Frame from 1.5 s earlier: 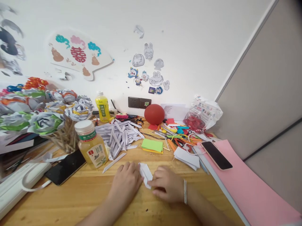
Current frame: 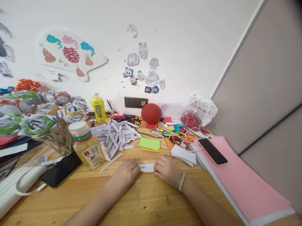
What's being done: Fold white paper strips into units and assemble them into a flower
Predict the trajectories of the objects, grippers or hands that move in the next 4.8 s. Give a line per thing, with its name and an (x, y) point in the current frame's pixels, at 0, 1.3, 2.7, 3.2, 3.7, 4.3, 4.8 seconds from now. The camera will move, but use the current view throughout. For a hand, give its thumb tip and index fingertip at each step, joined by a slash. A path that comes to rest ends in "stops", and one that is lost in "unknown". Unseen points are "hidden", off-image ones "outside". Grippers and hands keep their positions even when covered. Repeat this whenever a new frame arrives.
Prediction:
left hand: (140, 170)/(138, 174) (139, 166)/(138, 169) (146, 182)/(151, 172) (141, 184)/(144, 174) (140, 179)/(144, 177) (141, 172)/(140, 177) (140, 163)/(137, 166)
right hand: (153, 173)/(155, 170) (153, 167)/(154, 170) (152, 168)/(154, 168) (154, 167)/(156, 167) (153, 172)/(152, 166) (152, 171)/(153, 175) (153, 164)/(153, 165)

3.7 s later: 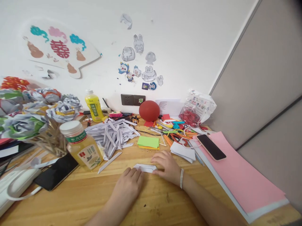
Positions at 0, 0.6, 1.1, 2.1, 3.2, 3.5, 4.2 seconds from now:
white paper strip: (145, 168) (146, 167) (146, 164) (143, 165) (142, 160) (119, 145) (119, 151)
left hand: (140, 177)/(144, 175) (140, 170)/(139, 175) (139, 161)/(136, 165) (131, 168)/(131, 169) (126, 167)/(130, 170) (114, 156)/(114, 144) (125, 168)/(126, 170)
right hand: (152, 170)/(151, 164) (151, 168)/(153, 172) (152, 161)/(152, 162) (155, 168)/(152, 166) (154, 165)/(151, 162) (164, 154)/(159, 148) (184, 150)/(180, 153)

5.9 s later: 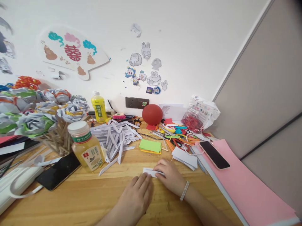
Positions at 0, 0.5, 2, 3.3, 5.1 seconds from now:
left hand: (150, 193)/(154, 184) (151, 193)/(154, 184) (144, 194)/(153, 182) (151, 194)/(153, 182) (146, 188)/(144, 193)
right hand: (157, 174)/(153, 173) (156, 175)/(152, 173) (155, 173)/(152, 173) (164, 180)/(166, 170) (154, 190)/(154, 187)

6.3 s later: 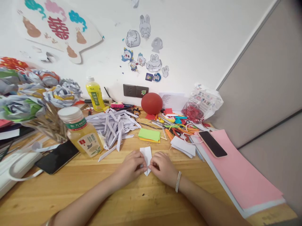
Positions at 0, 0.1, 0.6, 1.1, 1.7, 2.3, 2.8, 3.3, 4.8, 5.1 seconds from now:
left hand: (147, 167)/(144, 170) (149, 166)/(144, 169) (147, 163)/(144, 167) (145, 176)/(142, 178) (145, 170)/(142, 173) (146, 169)/(143, 171) (145, 169)/(143, 171) stops
right hand: (150, 166)/(152, 168) (150, 165)/(152, 168) (148, 165)/(152, 168) (149, 181)/(148, 176) (148, 176)/(151, 173) (149, 171)/(151, 172) (148, 172)/(151, 171) (145, 179)/(150, 170) (145, 177)/(149, 168) (147, 173)/(149, 167)

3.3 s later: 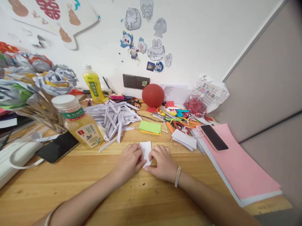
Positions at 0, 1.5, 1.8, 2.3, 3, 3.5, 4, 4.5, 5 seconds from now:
left hand: (145, 160)/(142, 161) (146, 159)/(142, 161) (145, 159)/(142, 160) (145, 160)/(143, 161) (137, 153)/(142, 153) (143, 160)/(148, 159) (142, 158)/(142, 161) (147, 160)/(143, 163) (147, 156)/(143, 158)
right hand: (146, 169)/(151, 161) (146, 168)/(149, 159) (147, 164)/(149, 158) (152, 156)/(150, 156) (156, 155)/(155, 149) (148, 161)/(149, 159) (150, 158)/(151, 159) (148, 162)/(151, 159) (150, 157)/(151, 157)

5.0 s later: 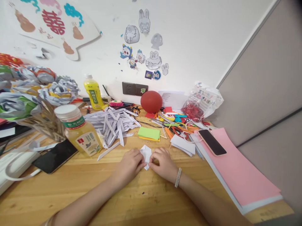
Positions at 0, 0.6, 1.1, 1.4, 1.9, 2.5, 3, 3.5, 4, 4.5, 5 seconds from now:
white paper strip: (146, 156) (146, 156) (146, 155) (146, 156) (145, 158) (146, 153) (146, 151) (145, 149) (146, 151) (146, 150) (146, 153)
left hand: (146, 163)/(142, 165) (147, 163)/(142, 165) (146, 162)/(142, 164) (146, 162)/(142, 165) (140, 159)/(145, 153) (138, 157)/(140, 158) (141, 157)/(140, 159) (141, 155)/(140, 158) (140, 155)/(140, 157) (139, 156)/(139, 159) (139, 156)/(136, 162)
right hand: (149, 164)/(151, 164) (148, 164)/(150, 162) (149, 165)/(148, 159) (152, 160)/(150, 158) (148, 169)/(148, 158) (152, 158)/(153, 156) (153, 156)/(152, 152) (154, 152)/(150, 149) (153, 153)/(150, 148) (154, 153)/(150, 147) (153, 155)/(153, 157)

